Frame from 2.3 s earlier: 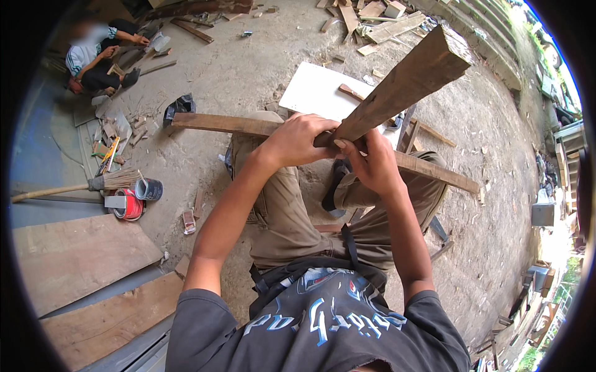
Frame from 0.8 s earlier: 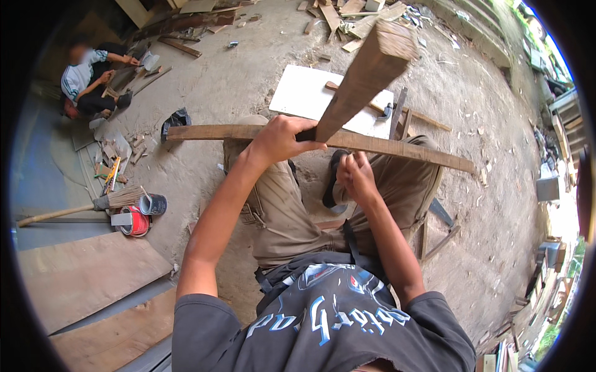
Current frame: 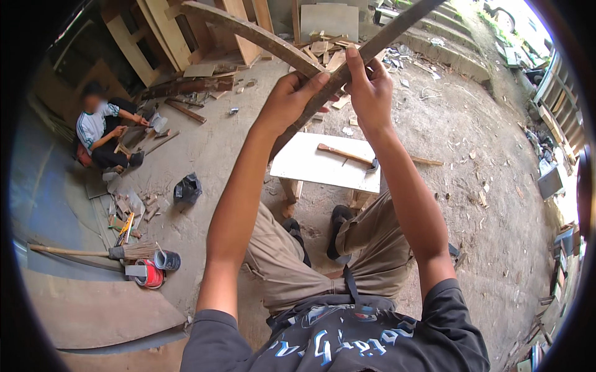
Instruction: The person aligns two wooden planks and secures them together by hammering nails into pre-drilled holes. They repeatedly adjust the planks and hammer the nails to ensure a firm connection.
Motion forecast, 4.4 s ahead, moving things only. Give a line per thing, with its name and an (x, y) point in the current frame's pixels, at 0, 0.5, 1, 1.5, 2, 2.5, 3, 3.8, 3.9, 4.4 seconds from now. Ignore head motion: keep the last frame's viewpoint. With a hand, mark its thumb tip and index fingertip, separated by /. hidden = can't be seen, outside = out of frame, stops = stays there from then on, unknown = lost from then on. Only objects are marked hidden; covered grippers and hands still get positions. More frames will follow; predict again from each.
long wooden plank: (337, 79) (340, 148) (344, 162) (349, 164) (355, 164) (370, 165) (359, 164) (365, 103) stops
short wooden plank: (261, 37) (287, 145) (295, 164) (293, 165) (297, 160) (305, 169) (298, 172) (281, 151) (280, 152) (292, 146)
left hand: (327, 78)/(331, 85) (325, 141)/(343, 146) (328, 156)/(349, 158) (332, 163)/(344, 167) (337, 161)/(347, 167) (354, 187)/(349, 189) (332, 172)/(331, 159) (330, 123)/(327, 114) (331, 126)/(326, 116) (339, 126)/(334, 114)
right hand: (351, 52)/(345, 63) (323, 116)/(343, 125) (346, 163)/(356, 155) (341, 170)/(347, 162) (346, 172)/(350, 161) (358, 171)/(359, 163) (348, 179)/(357, 152) (373, 89)/(349, 103) (368, 93)/(351, 115) (364, 91)/(361, 120)

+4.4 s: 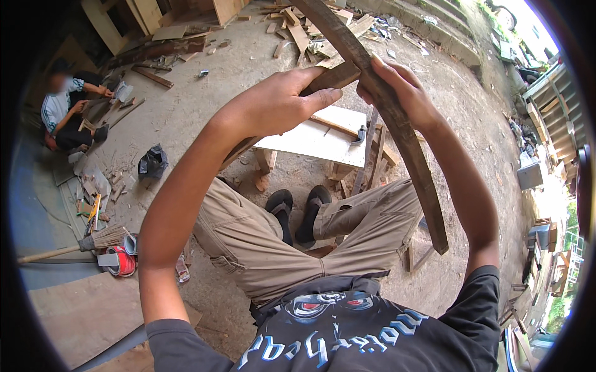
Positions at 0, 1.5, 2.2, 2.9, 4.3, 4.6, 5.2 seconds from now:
long wooden plank: (369, 73) (321, 76) (326, 81) (321, 88) stops
short wooden plank: (275, 116) (317, 115) (319, 117) (316, 120) stops
left hand: (342, 95)/(330, 80) (329, 97)/(324, 88) (320, 93)/(307, 87) (320, 106)/(298, 87) (321, 104)/(311, 90) (322, 108)/(312, 91) (320, 106)/(320, 87)
right hand: (375, 57)/(365, 91) (325, 88)/(325, 75) (332, 95)/(332, 82) (345, 59)/(336, 53) (328, 74)/(325, 66) (330, 75)/(328, 70) (330, 76)/(329, 71)

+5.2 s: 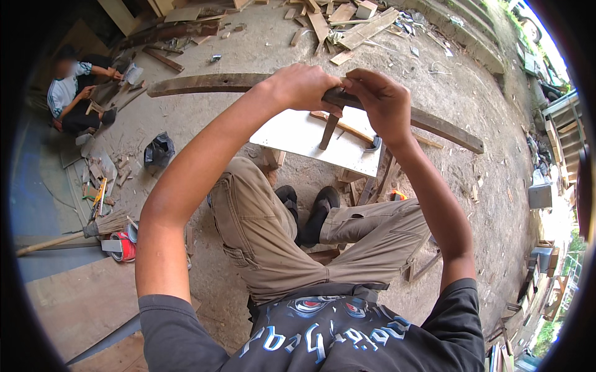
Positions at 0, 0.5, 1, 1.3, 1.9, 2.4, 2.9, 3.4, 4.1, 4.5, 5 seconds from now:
long wooden plank: (337, 96) (344, 97) (344, 98) (345, 97) (347, 98) (352, 100) (357, 100) (356, 99) (358, 101) (361, 102) (355, 102)
short wooden plank: (330, 129) (334, 129) (335, 129) (336, 127) (337, 128) (337, 126) (341, 125) (337, 126) stops
claw hammer with wooden handle: (348, 128) (348, 128) (348, 128) (348, 128) (348, 128) (348, 128) (356, 126) (384, 189) (436, 160) (436, 120) (417, 120)
metal nail: (342, 86) (347, 87) (346, 87) (346, 87) (350, 86) (353, 91) (355, 89) (354, 87) (358, 89) stops
left hand: (336, 114)/(338, 91) (350, 113)/(346, 88) (354, 107)/(349, 86) (355, 99)/(352, 86) (349, 98)/(351, 90) (352, 100)/(349, 90) (353, 100)/(350, 91) (351, 99)/(349, 90) (356, 99)/(353, 92) stops
right hand: (350, 83)/(349, 77) (359, 87)/(356, 81) (357, 90)/(355, 81) (357, 91)/(357, 81) (355, 89)/(356, 77) (366, 139)/(366, 145) (355, 133)/(364, 130) (403, 179)/(384, 180) (423, 199)/(419, 183) (426, 163)/(432, 127) (420, 160)/(419, 127)

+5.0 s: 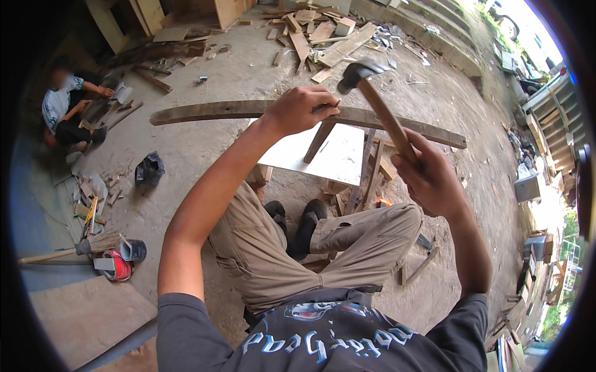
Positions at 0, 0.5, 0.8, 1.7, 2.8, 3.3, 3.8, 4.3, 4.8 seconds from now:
long wooden plank: (335, 114) (335, 112) (333, 113) (330, 113) (329, 110) (327, 109) stops
claw hammer with wooden handle: (388, 123) (380, 117) (383, 116) (349, 94) (352, 92) (349, 90) (368, 89) (392, 110) (376, 116)
metal nail: (337, 103) (339, 102) (338, 102) (332, 105) (330, 103) (329, 102) (331, 102) (328, 101) (325, 100)
left hand: (336, 112)/(333, 105) (338, 111)/(335, 104) (337, 111)/(333, 104) (331, 125)/(327, 106) (324, 126)/(315, 108) (314, 128)/(306, 104) (298, 105)/(304, 103) (295, 105)/(301, 104) (293, 105)/(299, 103)
right hand: (396, 160)/(394, 131) (395, 159)/(393, 132) (394, 159)/(394, 135) (353, 124)/(364, 113) (351, 120)/(361, 110) (349, 119)/(359, 106) (362, 115)/(367, 112) (394, 139)/(392, 138) (386, 142)/(385, 140)

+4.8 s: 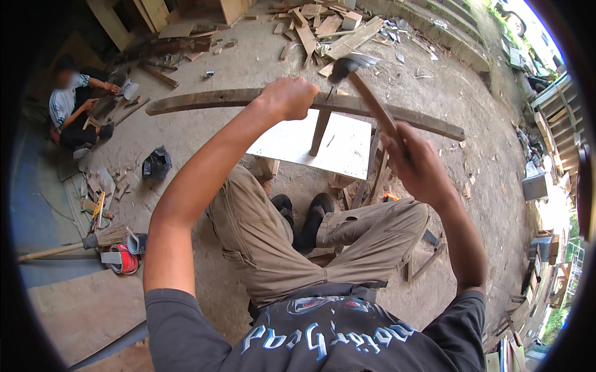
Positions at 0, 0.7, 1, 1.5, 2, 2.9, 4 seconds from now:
claw hammer with wooden handle: (376, 108) (384, 97) (385, 101) (369, 141) (372, 129) (373, 109) (378, 100)
right hand: (390, 135)/(389, 134) (393, 130)/(394, 130) (391, 132)/(387, 138) (370, 149)/(354, 157) (361, 157)/(360, 150) (375, 137)/(376, 133) (386, 131)/(386, 130)

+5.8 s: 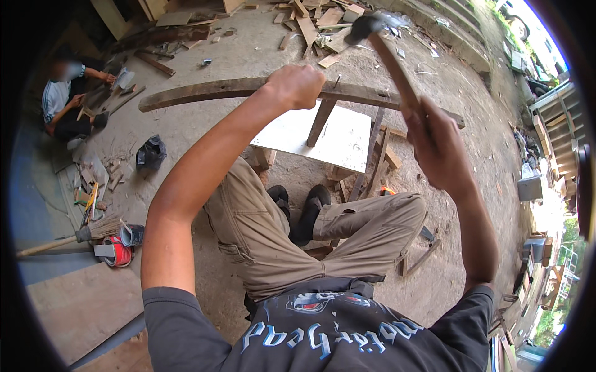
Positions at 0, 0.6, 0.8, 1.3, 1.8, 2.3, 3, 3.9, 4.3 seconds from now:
long wooden plank: (331, 90) (315, 82) (305, 79) (276, 76) (259, 69) (278, 70) (299, 111) (287, 106) (296, 123)
short wooden plank: (319, 124) (325, 117) (332, 111) (324, 82) (341, 84) (346, 117) (342, 107) stops
claw hammer with wooden handle: (399, 79) (377, 157) (354, 138) (325, 116) (364, 116) (345, 126) (347, 122) (374, 134) (367, 166)
metal nail: (336, 82) (307, 70) (297, 67) (270, 59) (274, 55) (279, 51) hidden (290, 93) (295, 109)
left hand: (302, 90)/(307, 89) (328, 100)/(311, 78) (321, 97)/(308, 81) (295, 93)/(292, 85) (265, 68)/(272, 76) (300, 72)/(290, 85) (321, 120)/(302, 133) (296, 115)/(280, 106) (306, 130)/(289, 118)
right hand: (405, 114)/(404, 118) (363, 163)/(368, 167) (328, 153)/(347, 146) (302, 145)/(316, 135) (342, 133)/(358, 132) (338, 141)/(352, 138) (339, 142)/(350, 138) (368, 143)/(367, 153) (358, 178)/(354, 180)

